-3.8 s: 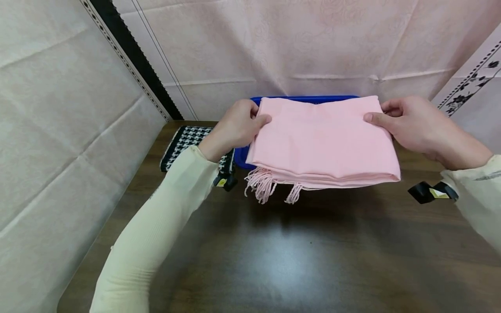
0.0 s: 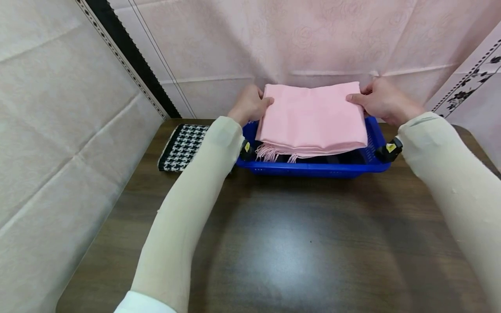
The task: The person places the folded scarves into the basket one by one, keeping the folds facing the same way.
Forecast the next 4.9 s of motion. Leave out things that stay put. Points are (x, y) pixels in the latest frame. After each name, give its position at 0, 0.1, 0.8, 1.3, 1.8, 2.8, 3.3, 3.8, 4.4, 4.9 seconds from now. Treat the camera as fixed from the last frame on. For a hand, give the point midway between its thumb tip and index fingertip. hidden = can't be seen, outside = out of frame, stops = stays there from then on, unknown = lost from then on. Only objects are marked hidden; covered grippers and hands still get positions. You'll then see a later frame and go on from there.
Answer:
folded pink fringed scarf: hidden (312, 119) (309, 129) (307, 134) stops

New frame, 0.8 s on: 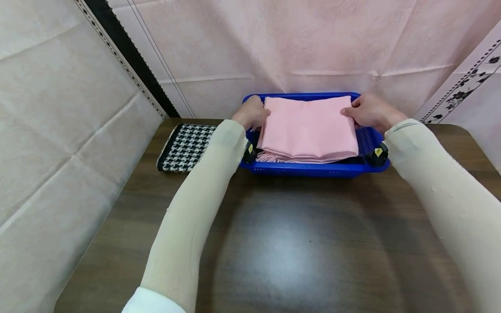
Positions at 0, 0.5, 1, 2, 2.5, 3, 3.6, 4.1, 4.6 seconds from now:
left hand: (265, 115) (263, 120) (261, 124) (272, 141) (270, 146) (265, 154) (266, 144) (260, 141) (248, 146)
right hand: (341, 112) (341, 117) (337, 123) (329, 134) (336, 142) (337, 149) (334, 143) (335, 147) (333, 148)

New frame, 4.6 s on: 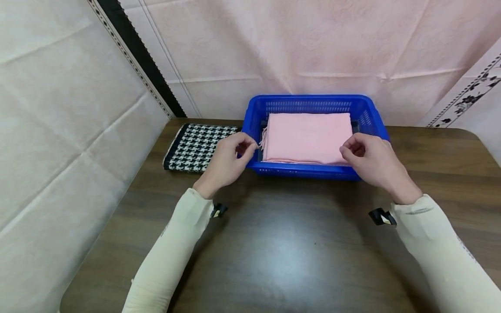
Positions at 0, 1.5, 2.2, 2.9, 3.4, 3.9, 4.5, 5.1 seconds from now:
left hand: (255, 146) (232, 146) (227, 150) (219, 151) (211, 150) (206, 150) (201, 147) (194, 147)
right hand: (340, 150) (310, 158) (289, 163) (268, 169) (253, 171) (239, 175) (224, 177) (216, 178)

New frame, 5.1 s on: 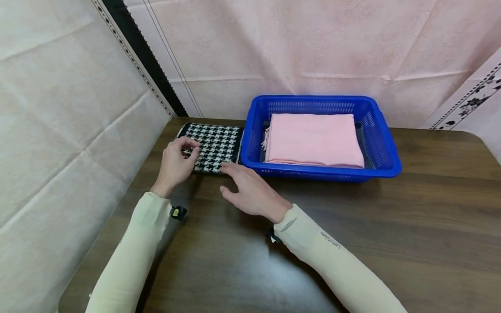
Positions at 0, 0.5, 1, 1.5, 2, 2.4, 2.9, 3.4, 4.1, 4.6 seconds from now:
left hand: (196, 146) (195, 145) (191, 142) (183, 139) (175, 141) (173, 140) (176, 141) (177, 147) (171, 140) (168, 140)
right hand: (218, 179) (219, 172) (220, 162) (222, 155) (230, 148) (234, 144) (234, 146) (234, 148) (232, 146) (230, 145)

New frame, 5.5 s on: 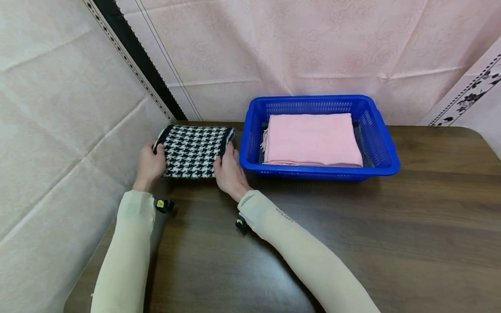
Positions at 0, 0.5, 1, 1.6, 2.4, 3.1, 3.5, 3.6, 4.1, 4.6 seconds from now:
folded black-and-white houndstooth scarf: (193, 151) (190, 152) (188, 152) (185, 151) (184, 150) (188, 149) (190, 148) (191, 147) (197, 145) (203, 145)
left hand: (159, 144) (156, 146) (152, 145) (148, 142) (146, 143) (149, 141) (151, 139) (151, 138) (158, 136) (163, 134)
right hand: (222, 147) (219, 148) (217, 146) (214, 145) (212, 144) (219, 142) (222, 140) (222, 139) (230, 137) (236, 136)

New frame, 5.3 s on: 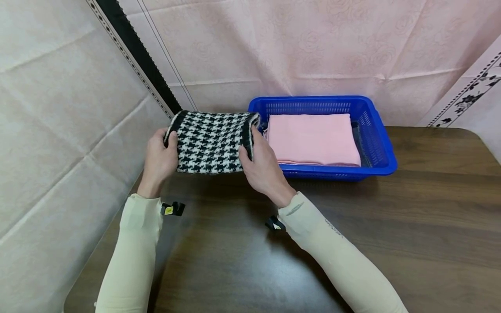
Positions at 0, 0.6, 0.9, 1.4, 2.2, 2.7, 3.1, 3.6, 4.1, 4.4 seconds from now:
folded black-and-white houndstooth scarf: (212, 142) (220, 141) (223, 140) (228, 139) (236, 138) (245, 137) (251, 136) (258, 134) (264, 133) (263, 133)
left hand: (172, 130) (181, 129) (184, 128) (189, 127) (198, 126) (205, 125) (210, 125) (218, 123) (223, 121) (224, 120)

